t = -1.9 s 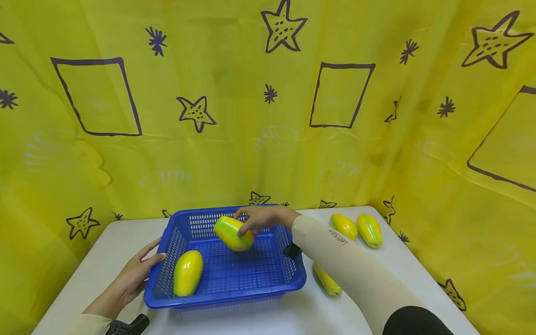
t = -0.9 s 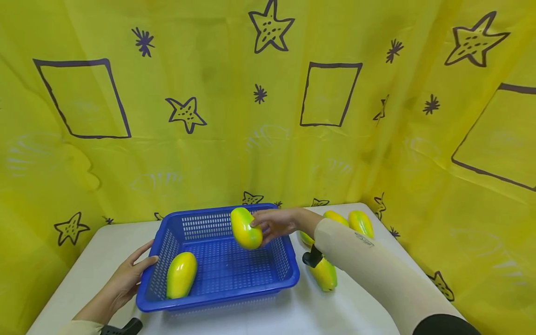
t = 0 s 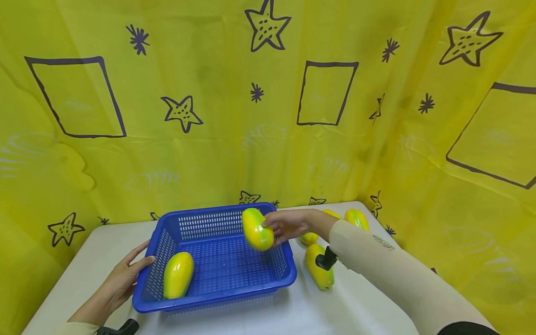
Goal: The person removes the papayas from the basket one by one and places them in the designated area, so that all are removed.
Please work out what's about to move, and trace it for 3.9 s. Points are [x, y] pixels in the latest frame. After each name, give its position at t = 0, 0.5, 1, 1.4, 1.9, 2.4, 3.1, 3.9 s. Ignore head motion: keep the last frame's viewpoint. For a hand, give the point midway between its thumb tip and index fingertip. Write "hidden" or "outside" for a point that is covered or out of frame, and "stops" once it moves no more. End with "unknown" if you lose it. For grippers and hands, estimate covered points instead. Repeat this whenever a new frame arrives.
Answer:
yellow-green papaya: [257, 230] [266, 233] [283, 231] [299, 232] [318, 234] [334, 236] [347, 249] [351, 258]
right hand: [264, 226] [273, 230] [290, 228] [305, 229] [326, 230] [342, 233] [353, 246] [359, 252]

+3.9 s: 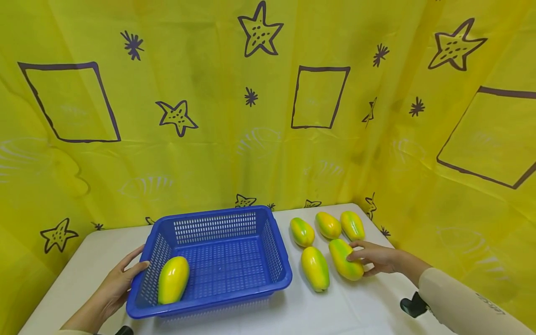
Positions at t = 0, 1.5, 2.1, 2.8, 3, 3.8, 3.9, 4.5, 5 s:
right hand: [354, 254] [357, 255] [330, 221] [244, 228] [222, 237] [189, 258] [188, 259] [183, 268] [183, 269]

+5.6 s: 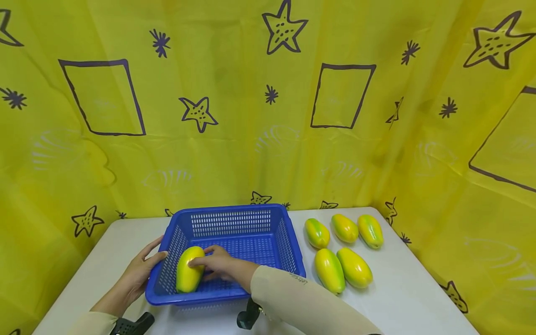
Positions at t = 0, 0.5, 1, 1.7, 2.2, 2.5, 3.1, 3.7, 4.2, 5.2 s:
yellow-green papaya: [190, 269] [191, 267] [193, 264] [213, 258] [235, 254] [251, 252] [285, 248] [315, 244] [338, 244] [377, 252]
right hand: [200, 260] [201, 257] [203, 253] [223, 248] [243, 244] [260, 241] [294, 236] [325, 234] [351, 233] [388, 243]

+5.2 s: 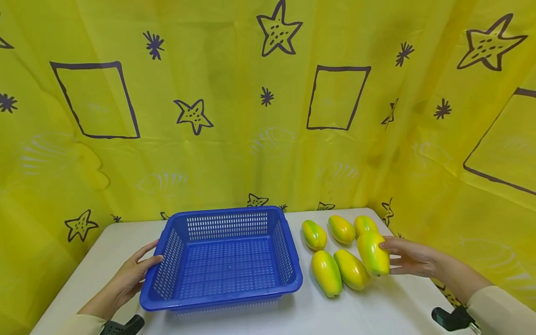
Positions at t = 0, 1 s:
yellow-green papaya: [374, 253] [386, 267]
right hand: [385, 244] [395, 259]

